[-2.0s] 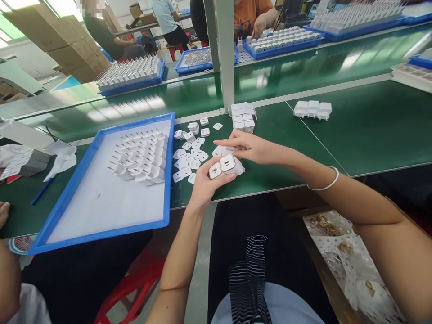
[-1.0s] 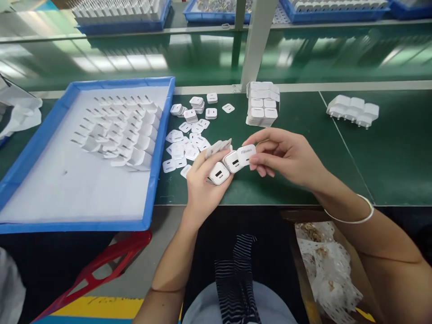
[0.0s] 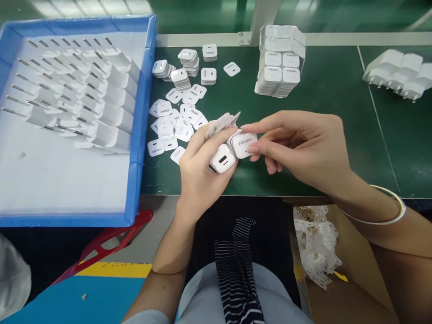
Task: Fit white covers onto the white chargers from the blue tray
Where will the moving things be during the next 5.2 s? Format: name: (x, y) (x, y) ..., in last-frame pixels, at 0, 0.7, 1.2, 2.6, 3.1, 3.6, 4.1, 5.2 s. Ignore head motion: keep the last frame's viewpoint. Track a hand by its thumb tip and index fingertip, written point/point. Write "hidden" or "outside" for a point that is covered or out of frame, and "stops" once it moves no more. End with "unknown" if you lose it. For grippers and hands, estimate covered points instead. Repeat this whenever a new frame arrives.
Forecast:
pair of white chargers: (230, 154) (234, 155) (237, 156) (234, 155) (230, 162) stops
white charger cover: hidden hidden hidden (268, 119) (242, 160) (229, 163) stops
left hand: (242, 154)/(244, 132) (244, 154)/(245, 135) (245, 157)/(247, 137) (246, 157)/(247, 137) (248, 162)/(250, 141) (252, 162)/(248, 141) (252, 162)/(249, 140) (249, 157)/(251, 148)
right hand: (247, 147)/(247, 141) (244, 150)/(246, 139) (245, 151)/(250, 136) (269, 125)/(277, 119) (248, 154)/(238, 152) (240, 159)/(222, 167) (240, 164)/(219, 168) (237, 165)/(232, 158)

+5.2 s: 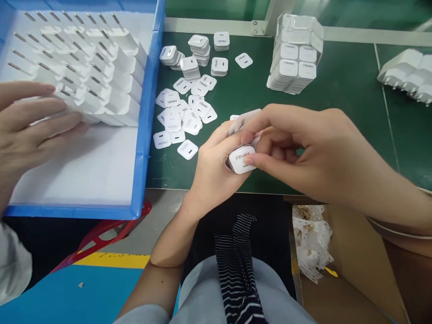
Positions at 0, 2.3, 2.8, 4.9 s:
pair of white chargers: (244, 158) hidden (75, 164) (55, 134)
handful of white covers: (243, 120) hidden (217, 127) (213, 121)
white charger: (400, 68) (400, 68) (400, 68) (369, 63)
white charger: (419, 76) (419, 76) (419, 76) (381, 80)
right hand: (250, 160)/(247, 153) (98, 191)/(39, 135) (124, 164)/(81, 129) (364, 73)/(388, 31)

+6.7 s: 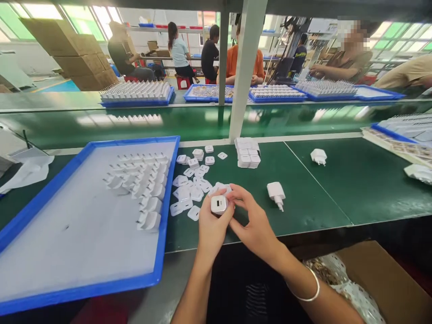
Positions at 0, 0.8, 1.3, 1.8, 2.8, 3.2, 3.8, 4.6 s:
handful of white covers: (216, 190) (231, 188) (232, 190) (234, 197) (228, 188) (231, 191) (232, 192) (231, 195)
white charger: (219, 204) (231, 211) (226, 212) (231, 225) (221, 216) (229, 219) stops
white charger: (276, 193) (260, 202) (240, 201) (245, 214) (233, 204) (241, 209) (243, 208) (245, 208)
white charger cover: hidden hidden hidden hidden (246, 175) (243, 204) stops
left hand: (232, 201)/(226, 190) (240, 214)/(242, 192) (248, 212)/(242, 195) (252, 225)/(251, 207) (242, 214)/(235, 193) (249, 218)/(246, 197) stops
right hand: (230, 215)/(228, 190) (259, 216)/(261, 196) (246, 218)/(243, 201) (239, 197)/(240, 192) (245, 176)/(247, 175) (244, 201)/(244, 202) (242, 204)/(245, 203) (241, 205)/(244, 201)

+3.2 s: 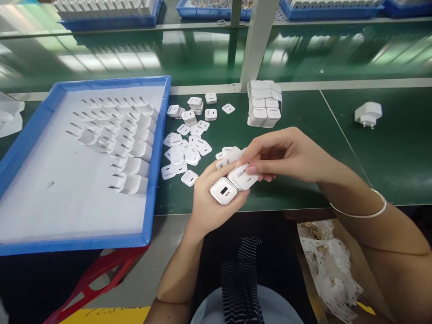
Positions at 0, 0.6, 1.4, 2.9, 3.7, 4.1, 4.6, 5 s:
handful of white covers: (229, 157) (231, 158) (229, 162) (222, 162) hidden hidden hidden (233, 164)
white charger: (240, 180) (243, 180) (245, 179) (246, 185) (249, 186) (248, 187) (250, 191) (247, 182)
white charger cover: (244, 176) (244, 178) (245, 178) (246, 185) (249, 186) (249, 187) (250, 190) (247, 181)
left hand: (248, 191)/(248, 167) (248, 192)/(250, 167) (249, 193)/(251, 166) (252, 193)/(245, 181) (252, 195)/(241, 188) (252, 196)/(243, 192) (253, 196)/(244, 192) (254, 196)/(253, 176)
right hand: (245, 173)/(244, 174) (241, 177)/(247, 176) (240, 177)/(245, 172) (228, 184)/(249, 191) (225, 184)/(244, 189) (229, 181)/(245, 181) (235, 181)/(253, 172) (222, 163)/(256, 167)

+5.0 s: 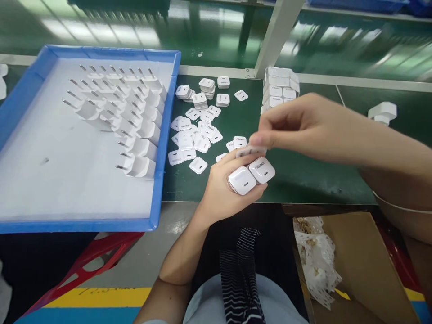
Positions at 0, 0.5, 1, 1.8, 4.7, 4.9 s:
handful of white covers: (248, 151) (245, 152) (242, 153) (254, 146) hidden (223, 154)
white charger: (242, 181) (239, 182) (240, 183) (238, 181) (129, 209) (129, 209)
white charger: (262, 170) (261, 174) (263, 176) (257, 165) (133, 185) (133, 185)
left hand: (268, 186)/(269, 164) (274, 190)/(266, 171) (267, 186)/(267, 175) (271, 188)/(275, 159) unknown
right hand: (243, 147)/(278, 154) (259, 187)/(240, 186) (255, 184)/(241, 187) (258, 182)/(256, 194) (137, 241)/(93, 200) (190, 197)/(182, 150)

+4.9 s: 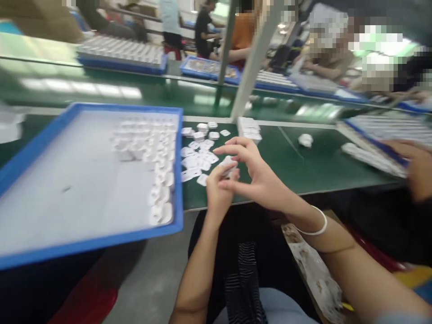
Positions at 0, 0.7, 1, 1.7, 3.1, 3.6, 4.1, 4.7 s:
handful of white covers: (228, 165) (235, 159) (235, 159) (242, 161) stops
white charger: (306, 140) (286, 151) (245, 165) (247, 177) stops
white charger cover: hidden hidden hidden (249, 158) (251, 171) (252, 173) (251, 173) (250, 175)
left hand: (238, 171)/(239, 162) (245, 166)/(241, 161) (253, 171)/(243, 160) (259, 184)/(253, 167) (253, 180)/(254, 164) (254, 180)/(255, 164) (253, 180)/(254, 164) (257, 181)/(256, 164)
right hand: (220, 182)/(215, 155) (279, 152)/(281, 151) (243, 177)/(246, 165) (249, 157)/(251, 157) (253, 174)/(251, 167) (252, 176)/(259, 164) (253, 176)/(263, 165) (254, 175)/(257, 169)

